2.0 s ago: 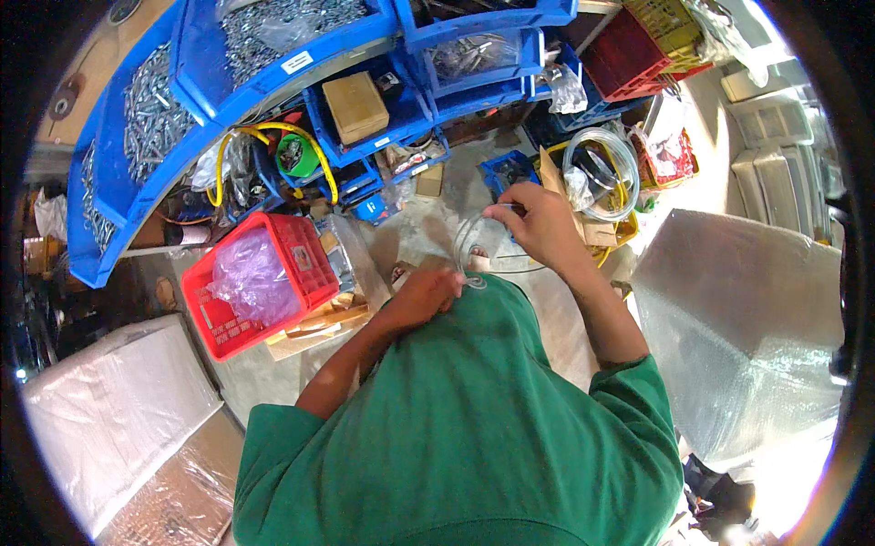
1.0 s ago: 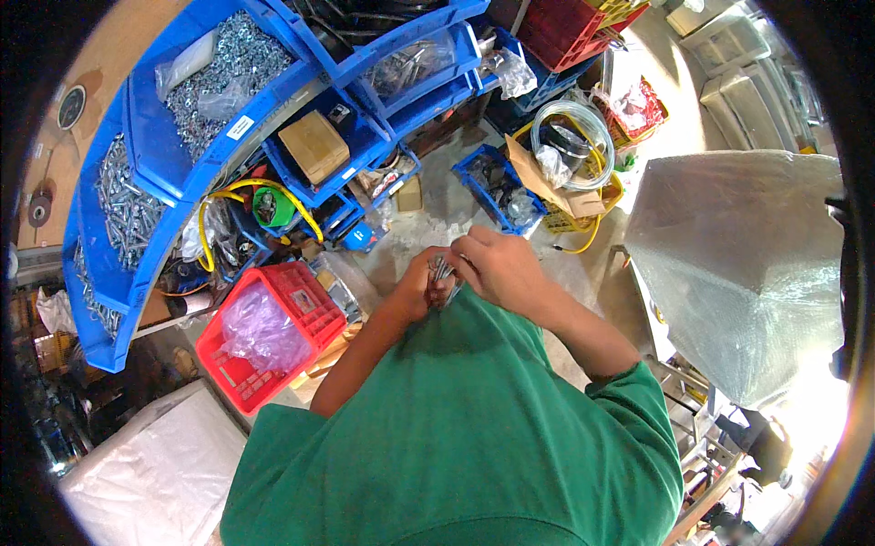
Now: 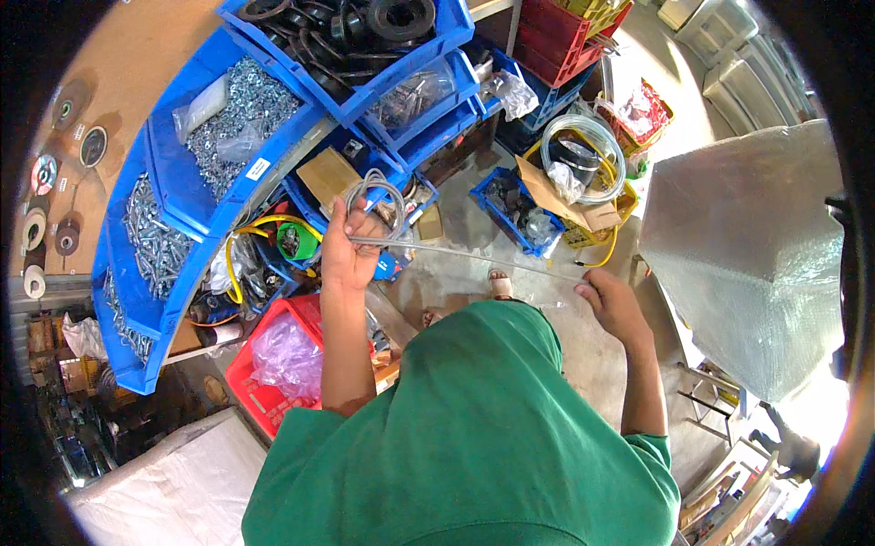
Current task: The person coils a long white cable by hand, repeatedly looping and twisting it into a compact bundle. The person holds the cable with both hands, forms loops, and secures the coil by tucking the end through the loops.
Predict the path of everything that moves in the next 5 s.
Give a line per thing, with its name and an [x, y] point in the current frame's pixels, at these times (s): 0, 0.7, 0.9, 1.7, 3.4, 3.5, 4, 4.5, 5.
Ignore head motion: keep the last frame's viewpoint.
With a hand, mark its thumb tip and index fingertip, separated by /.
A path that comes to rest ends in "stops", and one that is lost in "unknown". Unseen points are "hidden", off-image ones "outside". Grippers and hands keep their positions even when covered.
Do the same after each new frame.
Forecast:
long grey-white cable: [390, 229] [423, 205] [425, 215] [337, 207] [301, 226] [301, 229] [335, 240] [383, 233] [395, 235]
left hand: [332, 197]/[361, 202] [384, 216]/[410, 225] [386, 227]/[414, 237] [270, 227]/[286, 221] [245, 254]/[252, 231] [241, 255]/[251, 235] [245, 258]/[275, 264] [307, 235]/[340, 254] [335, 226]/[369, 244]
right hand: [579, 286]/[589, 287] [541, 174]/[509, 199] [475, 223]/[454, 214] [520, 246]/[515, 252] [639, 192]/[620, 192] [630, 187]/[613, 190] [604, 177]/[589, 177] [423, 214]/[415, 214] [416, 215]/[400, 211]

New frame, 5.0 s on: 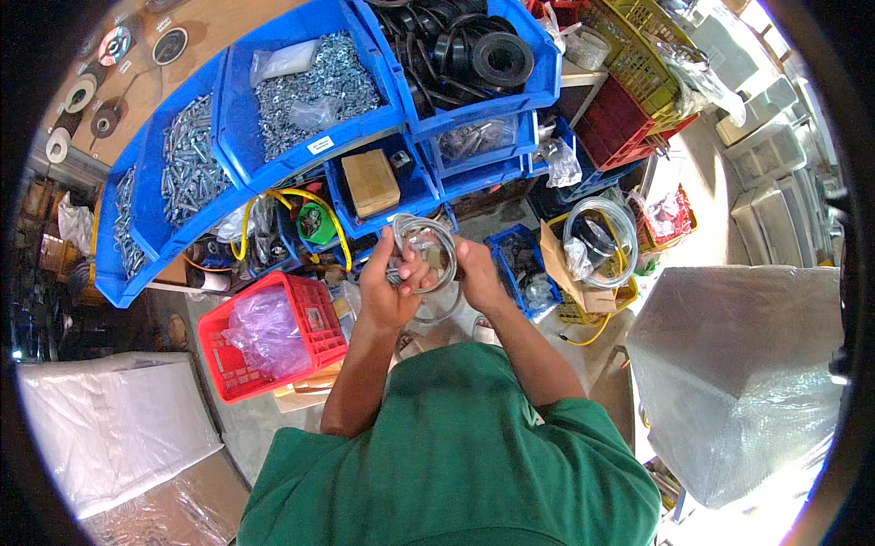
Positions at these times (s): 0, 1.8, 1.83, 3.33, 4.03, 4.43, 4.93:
long grey-white cable: [427, 257] [430, 290] [425, 291] [405, 312] [408, 314] [406, 310] [382, 279]
left hand: [378, 228]/[405, 257] [374, 267]/[392, 279] [366, 269]/[385, 281] [370, 294]/[395, 298] [380, 296]/[407, 307] [372, 290]/[399, 304] [335, 263]/[371, 280]
right hand: [450, 246]/[435, 236] [587, 214]/[585, 213] [598, 214]/[595, 214] [590, 220]/[588, 222] [540, 244]/[530, 240] [501, 281]/[503, 300] [505, 282]/[465, 286]

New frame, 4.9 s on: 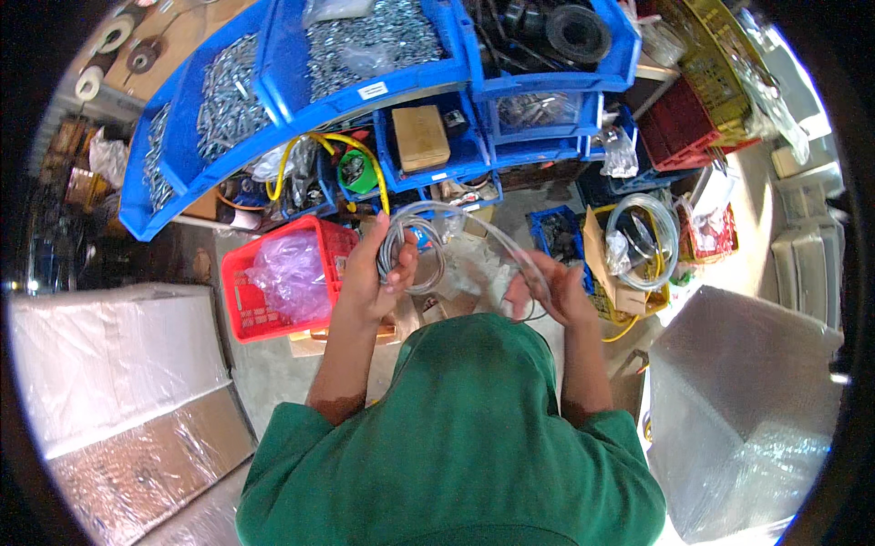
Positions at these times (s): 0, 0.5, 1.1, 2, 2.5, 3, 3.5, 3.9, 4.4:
long grey-white cable: [421, 239] [466, 243] [442, 230] [448, 228] [365, 208] [423, 207] [433, 190] [426, 194] [436, 204]
left hand: [374, 215]/[410, 238] [409, 216]/[438, 253] [396, 210]/[437, 243] [426, 225]/[451, 245] [306, 203]/[346, 213] [365, 222]/[397, 226] [406, 214]/[423, 199] [407, 210]/[406, 191] [416, 226]/[402, 210]
right hand: [550, 265]/[507, 260] [557, 185]/[544, 197] [471, 203]/[455, 218] [458, 274]/[448, 253] [584, 252]/[583, 255] [518, 226]/[508, 231] [480, 201]/[464, 203] [482, 199]/[466, 200] [467, 200]/[444, 205]

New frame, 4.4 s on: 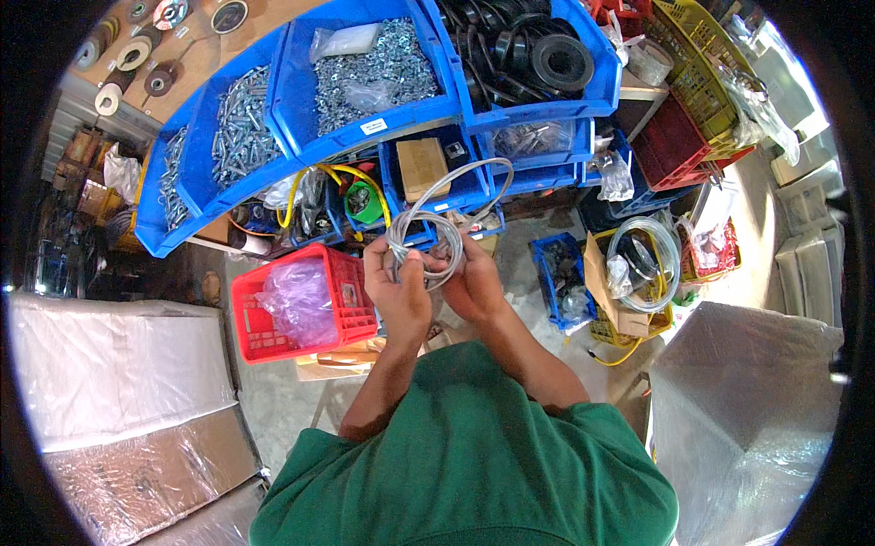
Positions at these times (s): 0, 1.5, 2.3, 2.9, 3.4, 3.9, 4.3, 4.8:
long grey-white cable: [431, 232] [444, 253] [376, 229] [440, 252] [425, 269] [445, 283] [442, 251] [417, 274]
left hand: [412, 253]/[399, 237] [409, 258]/[420, 250] [339, 251]/[351, 240] [398, 256]/[412, 256] [418, 262]/[417, 246] [412, 255]/[430, 270] [369, 250]/[388, 247] [346, 260]/[368, 259]
right hand: [460, 228]/[439, 233] [506, 227]/[491, 233] [635, 268]/[635, 265] [483, 247]/[463, 248] [455, 265]/[456, 272] [469, 262]/[482, 264] [502, 273]/[492, 288] [474, 278]/[466, 287]

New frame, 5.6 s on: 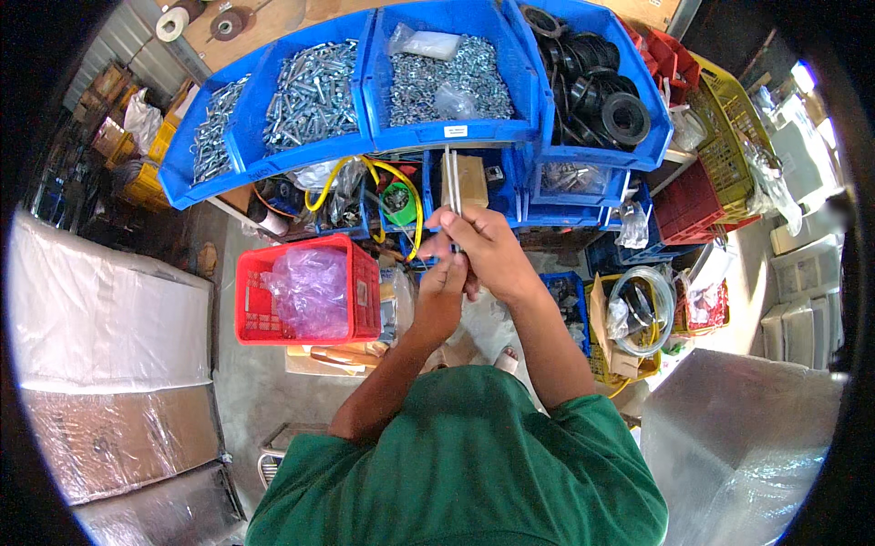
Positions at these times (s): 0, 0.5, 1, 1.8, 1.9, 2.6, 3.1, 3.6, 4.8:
long grey-white cable: [453, 198] [481, 231] [508, 328] [519, 248] [520, 250] [552, 316] [520, 296] [479, 316] [455, 331]
left hand: [459, 252]/[469, 255] [449, 224]/[458, 191] [518, 302]/[520, 293] [549, 277]/[545, 269] [548, 283]/[543, 270] [543, 342]/[528, 343] [441, 354]/[430, 344] [265, 353]/[253, 347] [100, 427]/[126, 394]
right hand: [454, 215]/[439, 227] [510, 245]/[487, 260] [548, 292]/[550, 299] [533, 322]/[524, 310] [542, 315]/[534, 304] [580, 324]/[579, 297] [616, 250]/[606, 232] [618, 306]/[605, 304] [501, 407]/[485, 413]

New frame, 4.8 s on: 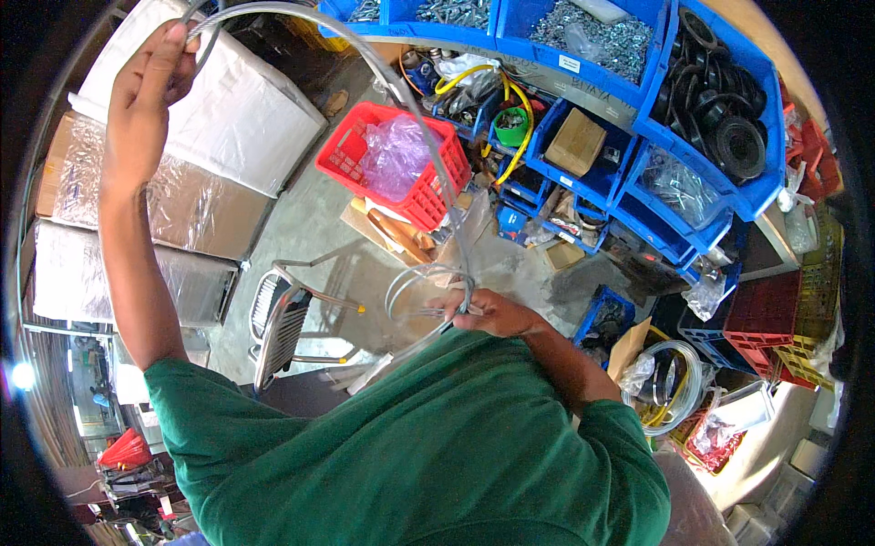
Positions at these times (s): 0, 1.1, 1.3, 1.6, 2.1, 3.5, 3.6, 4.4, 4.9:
long grey-white cable: [437, 164] [503, 224] [504, 193] [512, 191] [547, 241] [445, 286] [440, 283] [296, 301] [308, 308]
left hand: [177, 37]/[198, 48] [458, 199]/[467, 212] [446, 186]/[460, 198] [462, 201]/[475, 210] [518, 302]/[517, 289] [423, 335]/[439, 343] [418, 335]/[433, 342] [271, 346]/[283, 350] [277, 338]/[292, 343]
right hand: [460, 317]/[445, 318] [545, 243]/[526, 229] [546, 264]/[531, 251] [533, 283]/[520, 288] [501, 259]/[499, 247] [448, 292]/[455, 288] [444, 290]/[445, 287] [349, 268]/[351, 277] [327, 266]/[336, 273]

